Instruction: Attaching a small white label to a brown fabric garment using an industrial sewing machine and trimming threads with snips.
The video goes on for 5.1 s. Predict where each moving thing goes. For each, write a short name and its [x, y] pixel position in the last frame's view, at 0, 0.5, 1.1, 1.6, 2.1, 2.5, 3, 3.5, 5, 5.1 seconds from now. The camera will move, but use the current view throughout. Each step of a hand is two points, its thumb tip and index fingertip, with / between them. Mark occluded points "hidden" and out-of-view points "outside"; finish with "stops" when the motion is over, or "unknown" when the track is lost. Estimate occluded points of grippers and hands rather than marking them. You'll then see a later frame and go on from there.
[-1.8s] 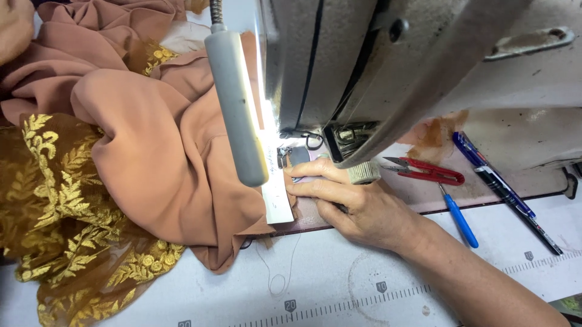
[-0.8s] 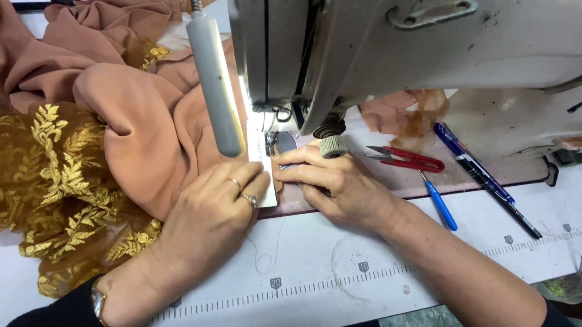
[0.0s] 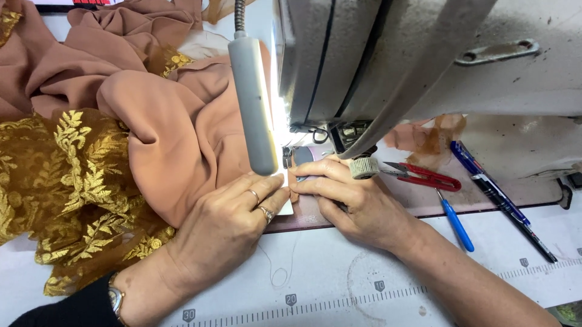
small white paper label: [282, 178] [282, 171] [278, 163] [277, 162] [274, 170] [274, 171] [274, 162] [275, 167] stops
left hand: [275, 198]/[290, 185] [286, 202]/[290, 181] [283, 213]/[291, 195] [283, 200]/[281, 200] [282, 201]/[287, 199] [276, 199]/[289, 199] [287, 201]/[287, 181] [274, 205]/[271, 210] [271, 209]/[280, 201] [275, 209]/[282, 199]
right hand: [322, 190]/[292, 189] [323, 189]/[297, 182] [323, 188]/[297, 181] [326, 223]/[301, 218] [330, 205]/[307, 206] [331, 204]/[307, 206] [321, 209]/[297, 205] [323, 206]/[298, 202] [326, 184]/[300, 179] [319, 190]/[291, 180]

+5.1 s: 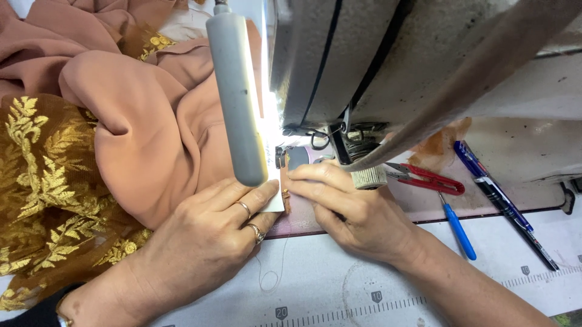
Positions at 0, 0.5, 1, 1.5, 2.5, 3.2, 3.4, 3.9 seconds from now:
brown garment with gold lace: [138, 135] [150, 136] [146, 132] [144, 126] [139, 131] [129, 132] [131, 134] [138, 136]
small white paper label: [272, 172] [282, 184] [280, 179] [277, 171] [273, 166] [269, 163] [272, 165] [276, 171]
red thread snips: [426, 179] [426, 179] [426, 179] [426, 179] [426, 179] [396, 163] [348, 199] [319, 208]
left hand: [269, 214]/[277, 203] [261, 210]/[287, 195] [273, 204]/[282, 190] [275, 198]/[283, 176] [279, 212]/[289, 179] [278, 215]/[289, 192] [279, 218]/[292, 192] [274, 217]/[290, 195]
right hand: [317, 194]/[287, 183] [319, 193]/[289, 180] [317, 191]/[288, 174] [317, 194]/[295, 194] [319, 219]/[289, 207] [422, 179]/[388, 155] [352, 211]/[330, 169] [324, 210]/[308, 192]

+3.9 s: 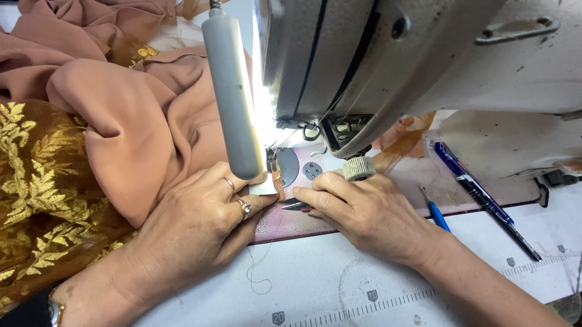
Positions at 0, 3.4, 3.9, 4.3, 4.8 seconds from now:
brown garment with gold lace: [129, 136] hidden hidden hidden [156, 133]
small white paper label: [265, 169] hidden hidden hidden [278, 183]
red thread snips: [307, 206] [395, 201] stops
right hand: [312, 206]/[296, 190] outside outside outside [313, 203]/[298, 198]

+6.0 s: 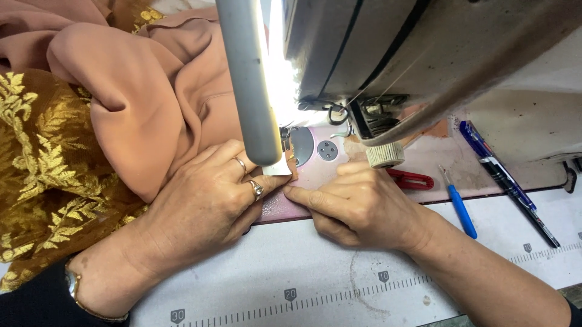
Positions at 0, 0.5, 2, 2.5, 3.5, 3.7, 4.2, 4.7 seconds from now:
left hand: [270, 194]/[293, 169] [276, 193]/[293, 168] [277, 181]/[288, 175] [276, 182]/[290, 165] [277, 183]/[291, 162] [278, 189]/[292, 164] [285, 190]/[292, 170] [284, 185]/[295, 166]
right hand: [314, 202]/[288, 191] [315, 194]/[292, 188] [315, 174]/[289, 165] [315, 171]/[288, 157] [322, 168]/[299, 159] [320, 162]/[299, 152] [295, 151]/[305, 148] [296, 137]/[328, 148]

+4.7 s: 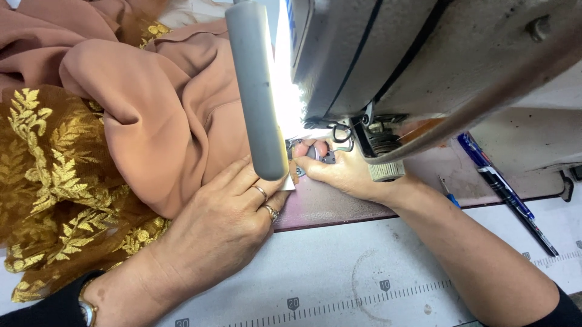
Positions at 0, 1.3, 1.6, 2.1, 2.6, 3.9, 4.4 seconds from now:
small white paper label: [288, 181] [287, 179] [290, 179] [292, 179] [289, 176] [281, 163] [280, 163]
left hand: [287, 194]/[298, 176] [279, 196]/[294, 176] [284, 196]/[302, 173] [290, 194]/[297, 181] [286, 191]/[304, 170] [275, 186]/[294, 164] [273, 186]/[296, 161]
right hand: [298, 146]/[329, 157] [319, 176]/[302, 165] [318, 177]/[299, 167] [317, 175]/[298, 168] [316, 171]/[298, 165] [315, 188]/[294, 183] [310, 193]/[283, 179]

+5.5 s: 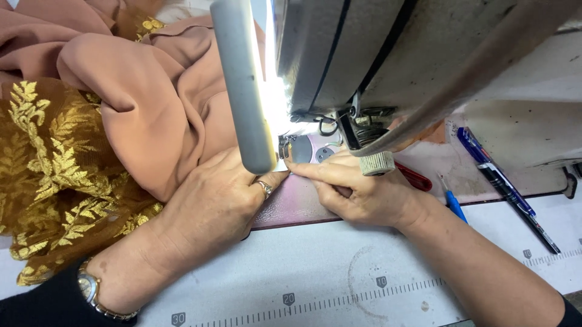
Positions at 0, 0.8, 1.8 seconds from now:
small white paper label: [278, 161] [279, 165] [277, 174]
left hand: [269, 184]/[288, 162] [275, 183]/[277, 176] [255, 165]/[261, 174]

